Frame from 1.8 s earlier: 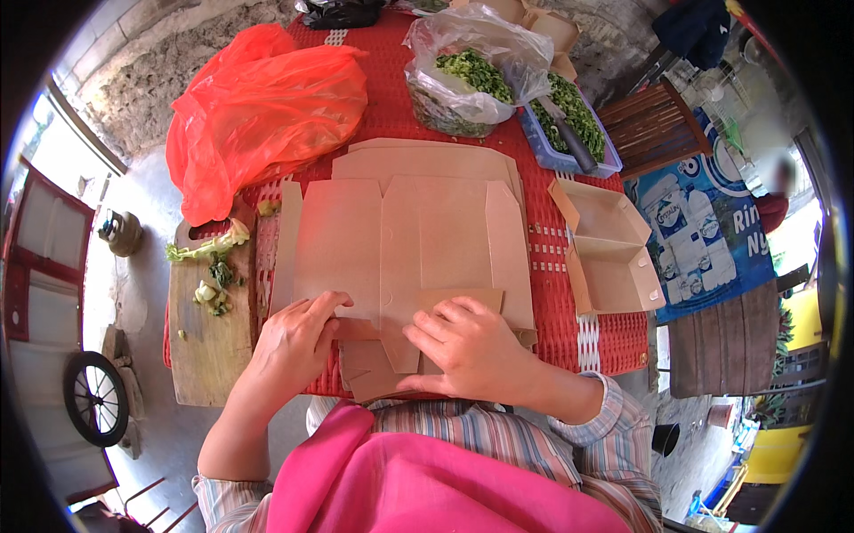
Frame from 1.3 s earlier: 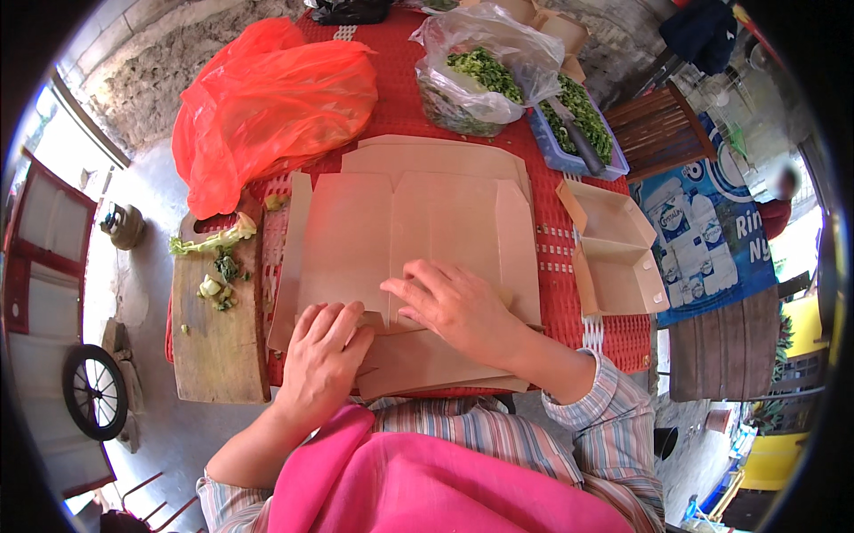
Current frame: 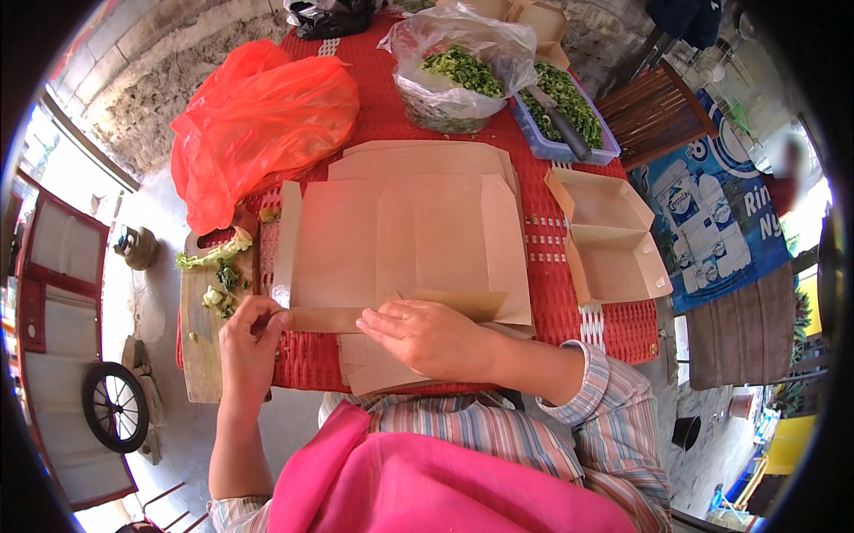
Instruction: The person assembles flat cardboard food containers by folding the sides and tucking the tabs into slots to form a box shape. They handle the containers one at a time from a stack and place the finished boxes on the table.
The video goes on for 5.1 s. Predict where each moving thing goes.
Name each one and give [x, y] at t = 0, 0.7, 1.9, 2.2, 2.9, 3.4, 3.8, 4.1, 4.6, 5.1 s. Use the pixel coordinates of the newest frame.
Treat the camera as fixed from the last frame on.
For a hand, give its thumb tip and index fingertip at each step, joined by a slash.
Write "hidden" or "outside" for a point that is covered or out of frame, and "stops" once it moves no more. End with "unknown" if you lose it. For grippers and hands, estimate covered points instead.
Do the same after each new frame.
brown cardboard food box blank: [398, 249] [456, 279] [394, 273] [389, 269] [392, 272] [386, 275] [393, 270] [401, 269] stops
left hand: [277, 320]/[277, 307] [322, 308]/[207, 236] [426, 360]/[439, 337] [430, 333]/[436, 319] [414, 358]/[438, 327] [356, 385]/[364, 317] [322, 376]/[344, 339] [338, 363]/[354, 344] [353, 347]/[382, 318] [351, 365]/[378, 325]
right hand: [392, 346]/[369, 322] [504, 418]/[557, 388] [511, 339]/[507, 323] [500, 315]/[498, 300] [499, 353]/[475, 319] [481, 347]/[468, 317] [437, 367]/[425, 329] [434, 373]/[416, 339] [433, 342]/[404, 328] [429, 344]/[405, 321]

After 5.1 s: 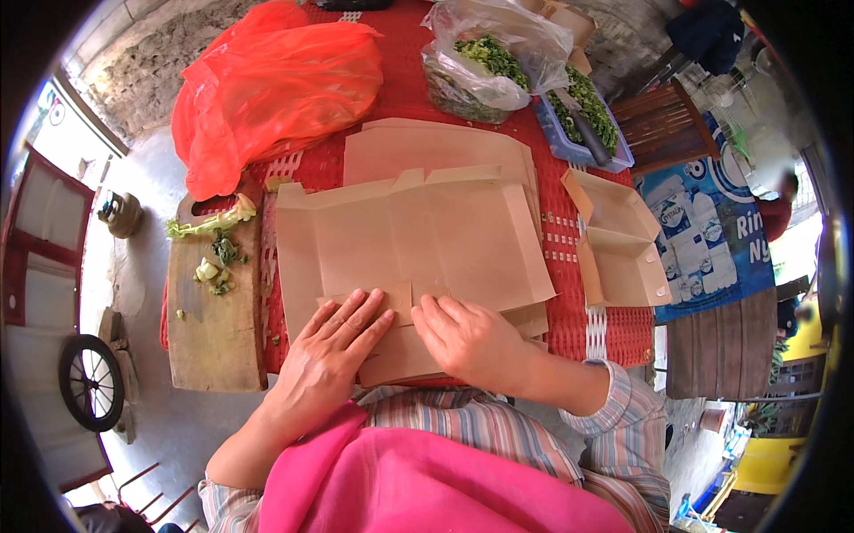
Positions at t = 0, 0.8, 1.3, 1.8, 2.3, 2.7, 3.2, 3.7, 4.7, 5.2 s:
brown cardboard food box blank: [414, 249] [412, 250] [416, 248] [413, 243] [412, 242] [420, 179] [375, 135] [370, 165] [369, 170] [365, 172]
left hand: [355, 354]/[388, 312] [303, 359]/[305, 343] [287, 326]/[282, 330] [291, 313]/[285, 301] [311, 337]/[307, 316] [337, 341]/[320, 304] [450, 258]/[446, 226] [455, 199]/[442, 181] [439, 202]/[434, 192] [430, 210]/[430, 201]
right hand: [438, 334]/[415, 309] [433, 342]/[398, 315] [432, 339]/[394, 315] [425, 328]/[400, 295] [419, 324]/[422, 312] [446, 220]/[440, 185] [484, 203]/[505, 140] [482, 196]/[483, 171] [474, 211]/[477, 200] [473, 210]/[478, 200]

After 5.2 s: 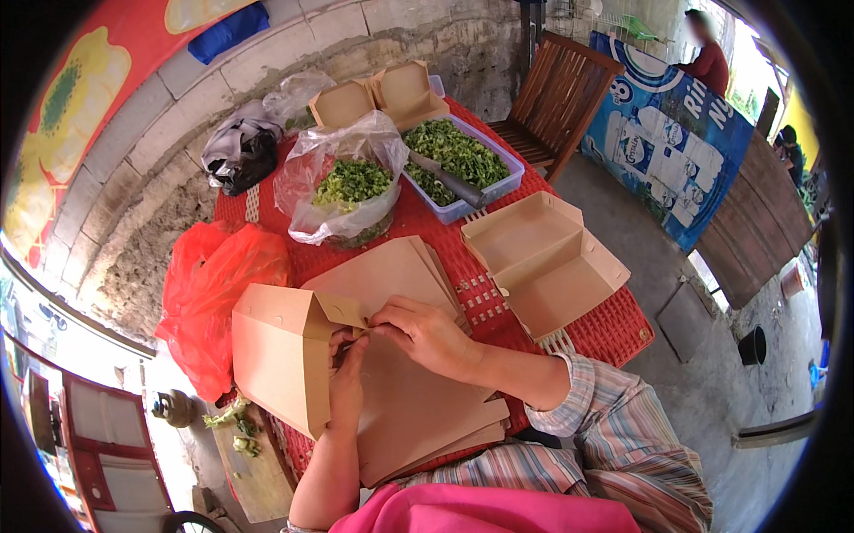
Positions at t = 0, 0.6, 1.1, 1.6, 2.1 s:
brown cardboard food box blank: [294, 346] [304, 349] [305, 353] [313, 361] [287, 367]
left hand: [362, 341]/[357, 335] [355, 345]/[347, 332] [360, 343]/[351, 331] [364, 349]/[356, 341] [341, 353]/[324, 333]
right hand: [383, 330]/[379, 323] [381, 345]/[380, 339] [381, 351]/[379, 337] [382, 351]/[372, 321] [388, 338]/[355, 291]

